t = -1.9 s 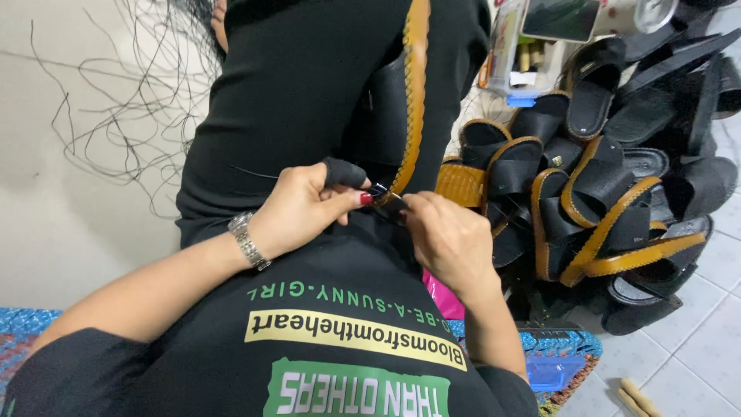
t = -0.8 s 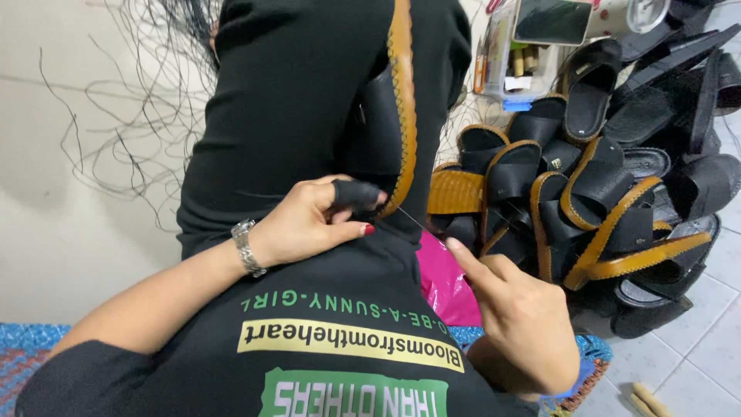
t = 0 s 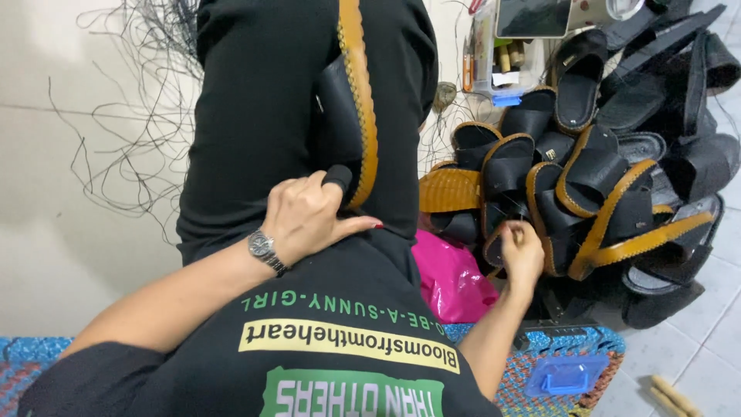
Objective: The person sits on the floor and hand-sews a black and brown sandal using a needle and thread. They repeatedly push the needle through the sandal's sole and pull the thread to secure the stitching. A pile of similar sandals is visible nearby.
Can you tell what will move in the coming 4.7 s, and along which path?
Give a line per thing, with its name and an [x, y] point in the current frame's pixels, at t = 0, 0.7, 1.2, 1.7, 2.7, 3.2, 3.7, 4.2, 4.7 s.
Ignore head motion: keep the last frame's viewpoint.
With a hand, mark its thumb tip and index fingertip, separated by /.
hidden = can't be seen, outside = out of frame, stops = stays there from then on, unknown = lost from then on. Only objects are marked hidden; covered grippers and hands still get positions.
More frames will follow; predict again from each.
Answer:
black sandal with tan sole: [350, 110] [348, 122] [353, 131] [351, 138] [346, 133] [344, 131] [343, 129] [335, 117] [336, 124]
wooden-handled sewing awl: [518, 233] [367, 210] [356, 204] [359, 212] [338, 196] [351, 192] [336, 191] [386, 200] [395, 201]
black sewing thread: [434, 220] [241, 181] [247, 185] [245, 190] [237, 185] [295, 187] [312, 179] [351, 188] [358, 197]
left hand: [375, 221]/[332, 195] [347, 210]/[306, 219] [348, 213]/[315, 217] [338, 221]/[306, 225] [327, 220]/[292, 226] [275, 214]/[285, 194] [323, 200]/[300, 182] [305, 179]/[295, 178] [318, 183]/[289, 126]
right hand: [498, 225]/[504, 219] [374, 214]/[352, 187] [369, 209]/[342, 184] [363, 216]/[341, 192] [340, 201]/[322, 175] [349, 199]/[341, 163] [345, 200]/[332, 182] [391, 213]/[375, 197] [412, 207]/[405, 195]

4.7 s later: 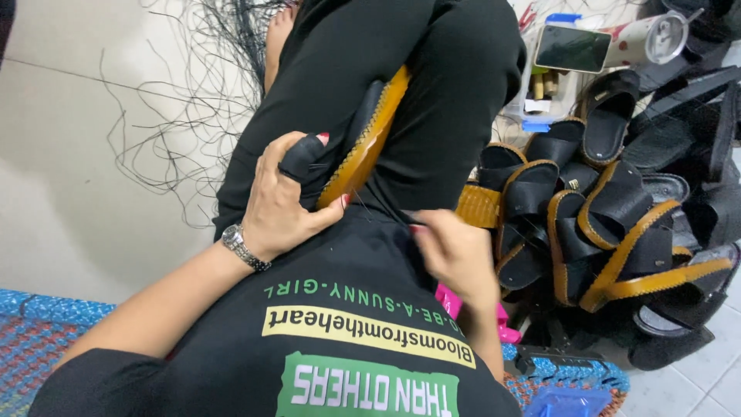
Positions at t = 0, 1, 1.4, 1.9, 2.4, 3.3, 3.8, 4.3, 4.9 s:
black sandal with tan sole: [364, 139] [382, 128] [376, 143] [376, 146] [373, 152] [376, 144] [365, 143] [372, 138] [375, 135]
wooden-handled sewing awl: [411, 220] [561, 275] [393, 216] [372, 218] [368, 213] [361, 202] [413, 243] [405, 214] [393, 219]
black sewing thread: [376, 212] [413, 227] [274, 201] hidden hidden [336, 186] [382, 215] [368, 198] [373, 201]
left hand: [340, 193]/[320, 136] [357, 201]/[369, 186] [136, 149]/[88, 145] [358, 224]/[327, 231] [347, 228]/[318, 235] [335, 214]/[331, 200] [340, 203]/[327, 195] [333, 189]/[321, 195] [344, 194]/[330, 148]
right hand: [426, 228]/[421, 215] [636, 291]/[651, 254] [402, 227]/[389, 196] [387, 221]/[361, 198] [365, 210]/[346, 190] [368, 205]/[349, 181] [407, 248]/[394, 214] [417, 226]/[401, 211] [398, 227]/[392, 222]

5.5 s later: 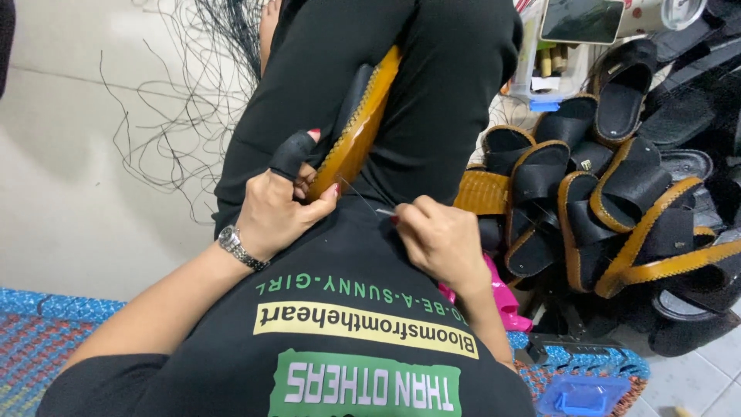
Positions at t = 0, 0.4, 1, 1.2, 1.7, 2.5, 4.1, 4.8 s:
black sandal with tan sole: [355, 122] [356, 125] [360, 130] [356, 126] [412, 153] [416, 153] [416, 153] [418, 163]
wooden-handled sewing awl: [391, 214] [421, 217] [418, 232] [604, 293] hidden hidden [458, 184] [465, 177]
black sewing thread: [361, 197] [370, 201] hidden hidden hidden hidden [348, 152] [377, 145]
left hand: [343, 182]/[311, 179] [338, 188]/[306, 188] [343, 200]/[312, 198] [325, 193]/[305, 151] [339, 201]/[339, 160] outside [178, 12]/[124, 58] [446, 125]/[417, 92]
right hand: [397, 215]/[399, 219] [432, 224]/[425, 220] [395, 229]/[411, 210] [639, 318]/[597, 296] [438, 169]/[471, 107] [505, 109]/[505, 102] [459, 206]/[446, 160] [465, 191]/[445, 157]

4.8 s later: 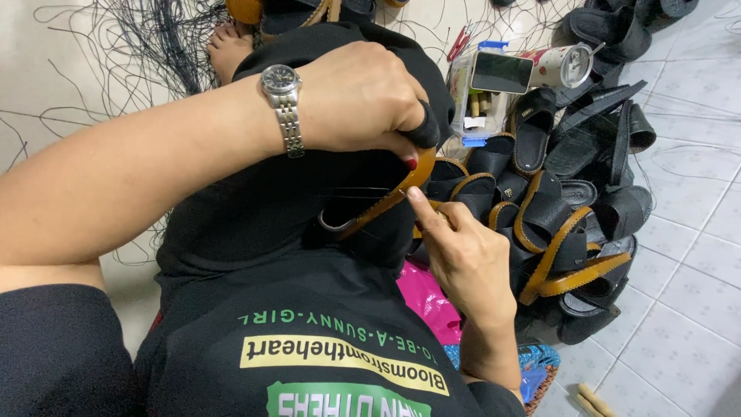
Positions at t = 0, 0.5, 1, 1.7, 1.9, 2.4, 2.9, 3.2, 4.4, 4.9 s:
black sandal with tan sole: [382, 188] [390, 187] [385, 189] [394, 186] [394, 186] [391, 189] [387, 192] [388, 190] [363, 195] [384, 188]
wooden-handled sewing awl: [433, 206] [442, 218] [414, 202] [412, 219] [414, 218] [415, 217] [452, 251] [476, 265] [665, 331] [435, 239]
black sewing thread: [361, 191] [361, 191] [361, 191] [385, 210] [386, 208] [391, 204] [408, 228] [428, 249] [304, 172] [395, 201]
left hand: [414, 158]/[387, 128] [437, 162]/[417, 140] [429, 171]/[414, 148] [364, 219]/[376, 205] [363, 211]/[341, 208] [380, 217]/[376, 206] [382, 217]/[394, 181] [384, 214]/[393, 182] unknown
right hand: [432, 217]/[416, 189] [438, 227]/[424, 187] [417, 219]/[414, 190] [415, 232]/[419, 218] [415, 229]/[423, 219] [421, 229]/[422, 218] [409, 243]/[413, 235] [430, 271]/[437, 263] [653, 299]/[663, 310] [403, 214]/[403, 224]

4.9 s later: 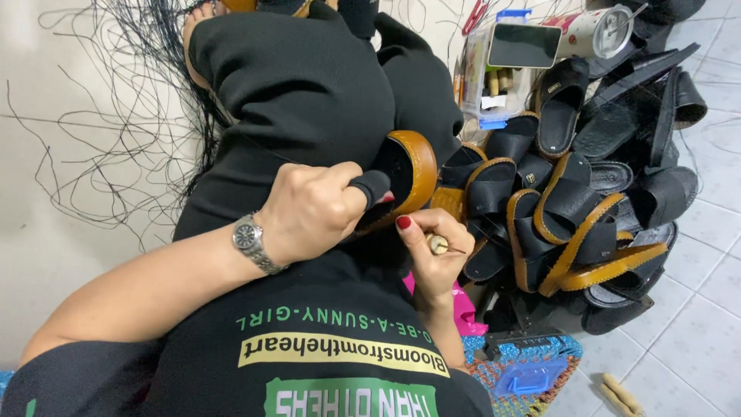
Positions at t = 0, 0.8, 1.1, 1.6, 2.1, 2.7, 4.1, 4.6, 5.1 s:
black sandal with tan sole: [391, 183] [377, 184] [374, 190] [383, 188] [383, 189] [395, 183] [396, 182] [385, 189] [390, 184]
wooden-handled sewing awl: [439, 244] [442, 232] [443, 232] [436, 215] [414, 210] [480, 281] [482, 238] [569, 263] [445, 240]
black sewing thread: [391, 208] [318, 190] [360, 196] [360, 196] [360, 196] [383, 207] [431, 236] [414, 225] [396, 213]
left hand: [384, 188]/[346, 204] [66, 10]/[81, 12] [394, 175]/[371, 140] [429, 161]/[404, 144] [427, 166]/[393, 141] [377, 238]/[348, 220] [393, 214]/[392, 182] [238, 98]/[217, 75] [385, 203]/[338, 202]
right hand: [405, 218]/[405, 228] [432, 232]/[414, 205] [440, 242]/[413, 204] [443, 242]/[425, 192] [422, 222]/[414, 199] [406, 228]/[394, 218] [440, 242]/[443, 240] [616, 295]/[640, 275] [404, 223]/[421, 214]

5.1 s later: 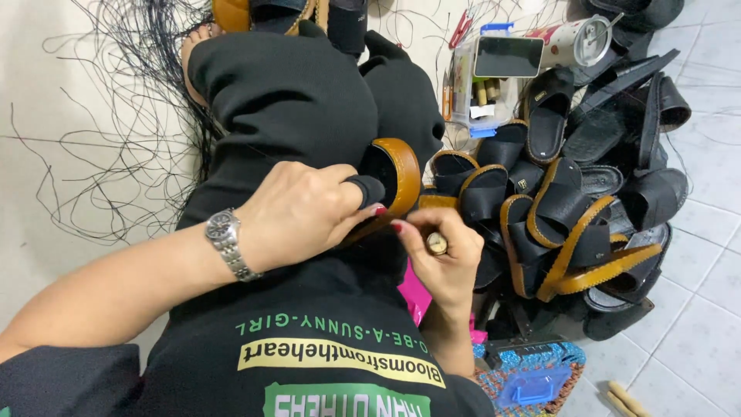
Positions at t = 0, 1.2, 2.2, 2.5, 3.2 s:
black sandal with tan sole: [380, 189] [363, 187] [363, 187] [363, 187] [379, 192]
wooden-handled sewing awl: [437, 243] [440, 228] [411, 218] [415, 217] [447, 244]
black sewing thread: [388, 218] [341, 201] [363, 201] [371, 201] [398, 227]
left hand: [376, 208]/[332, 208] [315, 125]/[272, 79] [404, 182]/[376, 166] [358, 235]/[348, 233] [373, 217]/[387, 160]
right hand: [396, 228]/[412, 218] [435, 233]/[408, 203] [411, 229]/[407, 196] [418, 227]/[421, 210] [408, 239]/[409, 226]

